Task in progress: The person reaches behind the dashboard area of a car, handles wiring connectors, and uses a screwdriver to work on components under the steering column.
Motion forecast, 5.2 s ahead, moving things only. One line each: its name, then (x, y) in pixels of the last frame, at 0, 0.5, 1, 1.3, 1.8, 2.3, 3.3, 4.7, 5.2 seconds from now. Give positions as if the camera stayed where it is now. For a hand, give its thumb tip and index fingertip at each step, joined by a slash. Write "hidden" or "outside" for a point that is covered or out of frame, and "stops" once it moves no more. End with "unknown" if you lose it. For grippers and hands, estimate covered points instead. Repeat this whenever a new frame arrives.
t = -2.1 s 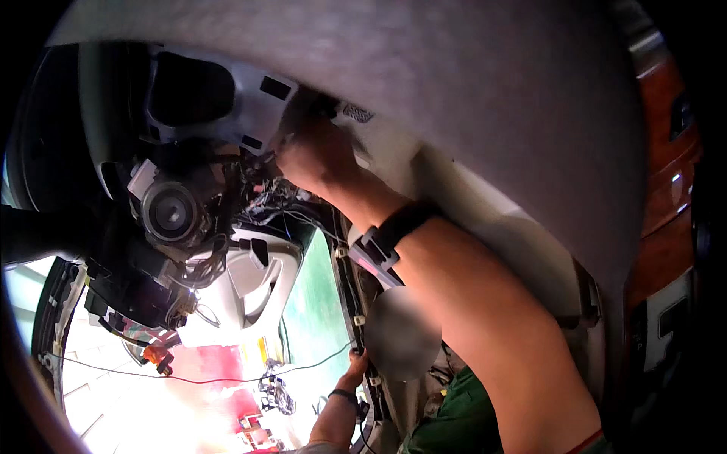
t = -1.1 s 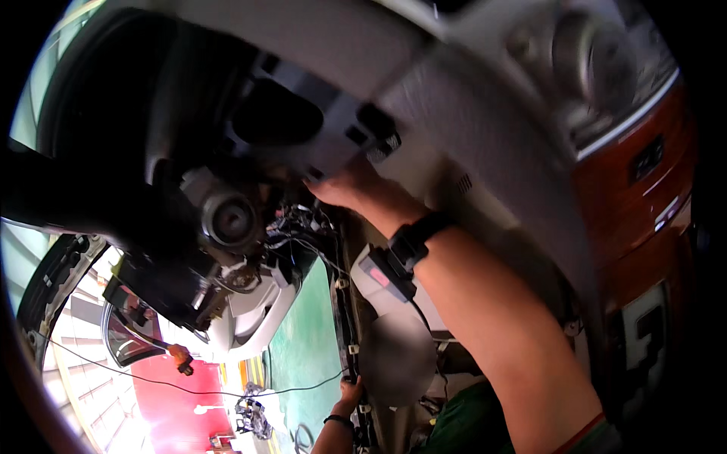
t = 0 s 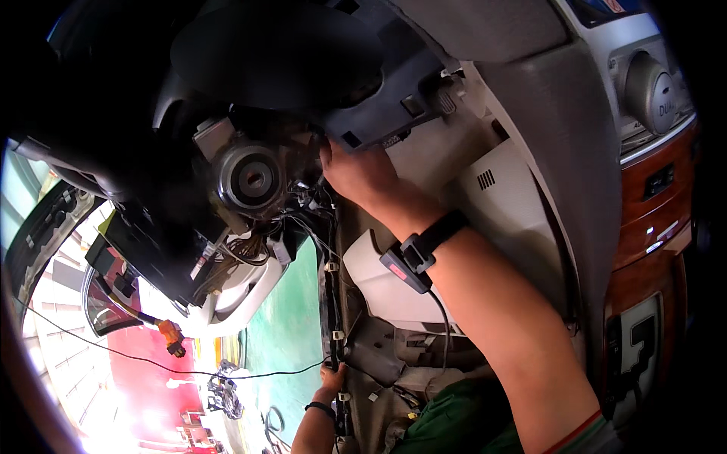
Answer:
left hand: (346, 364)/(324, 362) (349, 365)/(328, 364) (340, 366)/(330, 364) (343, 358)/(334, 357) (351, 359)/(343, 356) (298, 372)/(293, 355) (349, 375)/(350, 370) (344, 371)/(369, 353) (640, 314)/(637, 303)
right hand: (327, 151)/(329, 151) (324, 161)/(333, 148) (352, 271)/(347, 271) (379, 354)/(384, 358) (321, 439)/(322, 418) outside (515, 343)/(512, 342) unknown

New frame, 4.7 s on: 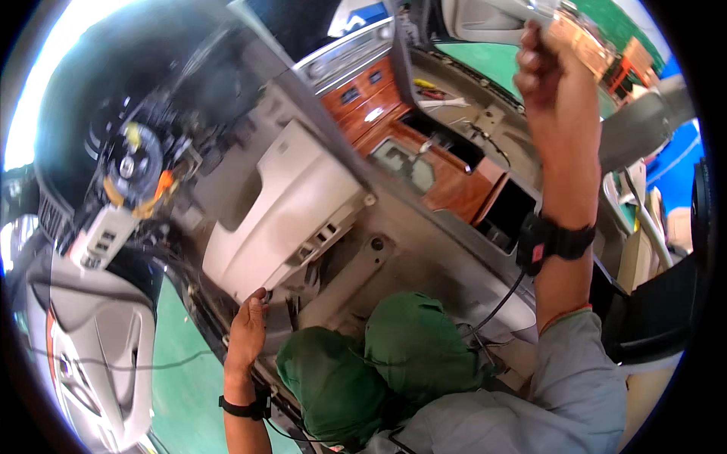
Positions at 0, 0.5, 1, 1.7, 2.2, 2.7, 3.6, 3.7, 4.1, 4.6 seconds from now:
white zip tie: hidden (479, 106) (451, 131) (459, 107) (412, 88) (322, 248) (237, 249) (232, 249) (221, 245) (187, 217)
left hand: (257, 299)/(264, 291) (377, 134)/(375, 136) (378, 160)/(377, 163) (399, 151)/(394, 149) (398, 145)/(380, 132) (285, 251)/(292, 248) (198, 255)/(207, 249) (194, 254)/(203, 250) (189, 258)/(197, 255) (200, 253)/(205, 248)
right hand: (545, 37)/(529, 36) (533, 45)/(533, 51) (458, 131)/(454, 126) (464, 98)/(465, 99) (454, 45)/(447, 42) (335, 241)/(333, 229) (400, 358)/(388, 352) (399, 358)/(388, 352) (370, 318)/(359, 314) (292, 304)/(294, 297)

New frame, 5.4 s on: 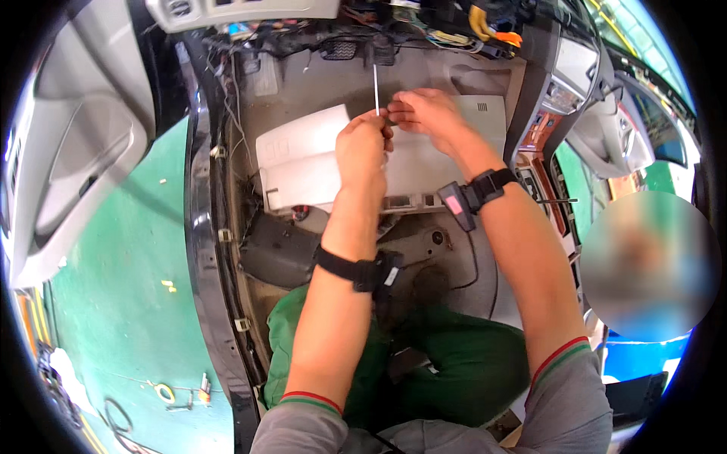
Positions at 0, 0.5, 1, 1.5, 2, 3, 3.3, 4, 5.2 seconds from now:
white zip tie: (376, 93) (361, 88) (335, 73) (359, 63) (361, 73) (351, 73) (358, 75) (334, 53) hidden
left hand: (378, 118)/(384, 114) (340, 129)/(342, 121) (322, 120)/(326, 111) (352, 107)/(352, 97) (363, 116)/(360, 103) (351, 122)/(350, 119) (358, 97)/(353, 97) (330, 85)/(330, 81) (364, 49)/(361, 45)
right hand: (399, 97)/(395, 102) (400, 55)/(396, 55) (390, 37)/(387, 35) (388, 26)/(384, 20) (383, 14)/(385, 8) (363, 25)/(360, 22) (375, 30)/(361, 43) (367, 26)/(362, 19) (369, 21)/(367, 14)

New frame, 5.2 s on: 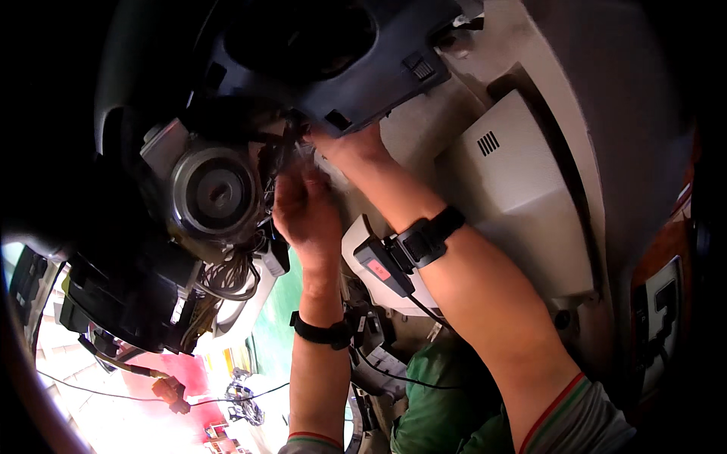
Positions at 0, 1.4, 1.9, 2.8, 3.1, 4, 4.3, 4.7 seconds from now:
left hand: (307, 169)/(307, 160) (316, 176)/(303, 157) (336, 152)/(320, 131) (323, 135)/(331, 124) (323, 144)/(336, 132) (320, 129)/(334, 133) (319, 134)/(335, 131) (343, 149)/(351, 145)
right hand: (302, 113)/(298, 100) (385, 151)/(377, 143) (353, 101)/(366, 81) (354, 110)/(351, 91) (358, 109)/(354, 89) (358, 105)/(363, 86) (343, 110)/(339, 93) (348, 126)/(351, 112)

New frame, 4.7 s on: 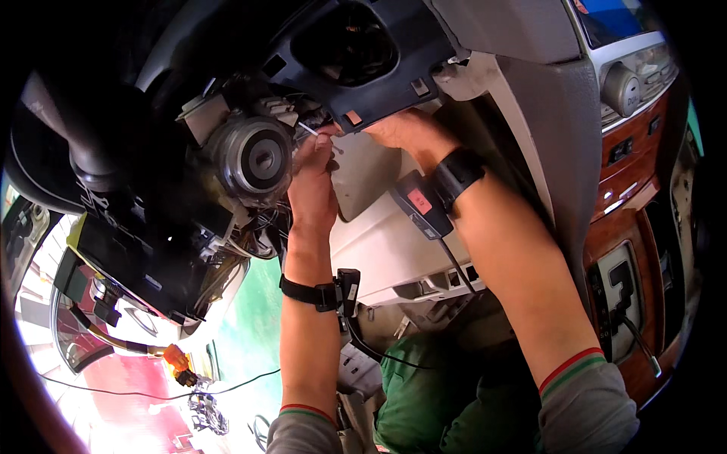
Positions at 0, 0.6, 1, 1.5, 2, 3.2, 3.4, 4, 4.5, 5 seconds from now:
left hand: (324, 140)/(331, 138) (316, 125)/(316, 119) (315, 136)/(319, 136) (319, 140)/(323, 139) (314, 137)/(318, 136) (312, 137)/(316, 136) (314, 137)/(316, 135) (315, 143)/(309, 141) (306, 150)/(307, 146) (296, 158)/(299, 148)
right hand: (331, 119)/(334, 108) (340, 112)/(339, 101) (336, 135)/(343, 131) (337, 124)/(342, 120) (337, 140)/(346, 138) (317, 132)/(327, 125) (317, 134)/(325, 125) (324, 110)/(332, 102) (309, 118)/(313, 106) (305, 119)/(310, 110)

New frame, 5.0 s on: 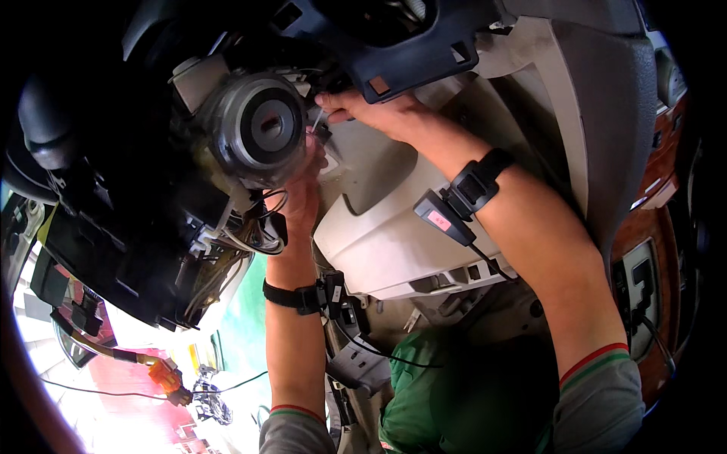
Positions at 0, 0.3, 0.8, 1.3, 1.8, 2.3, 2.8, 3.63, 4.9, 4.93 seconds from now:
white zip tie: (317, 119) (316, 117) (317, 118) (312, 116) (313, 114) (305, 124) (314, 119) (323, 105) (306, 132) (307, 133)
left hand: (304, 140)/(308, 129) (303, 139)/(303, 127) (302, 138)/(304, 127) (310, 127)/(307, 115) (313, 125)/(320, 131) (292, 131)/(295, 152) (297, 141)/(302, 162) (317, 121)/(330, 122) (314, 131)/(322, 157) (318, 133)/(326, 158)
right hand: (315, 98)/(320, 89) (315, 101)/(321, 93) (318, 100)/(323, 86) (318, 101)/(323, 87) (313, 102)/(317, 87) (312, 117)/(312, 108) (313, 114)/(312, 102) (327, 105)/(328, 87) (313, 107)/(315, 105) (310, 110)/(315, 105)

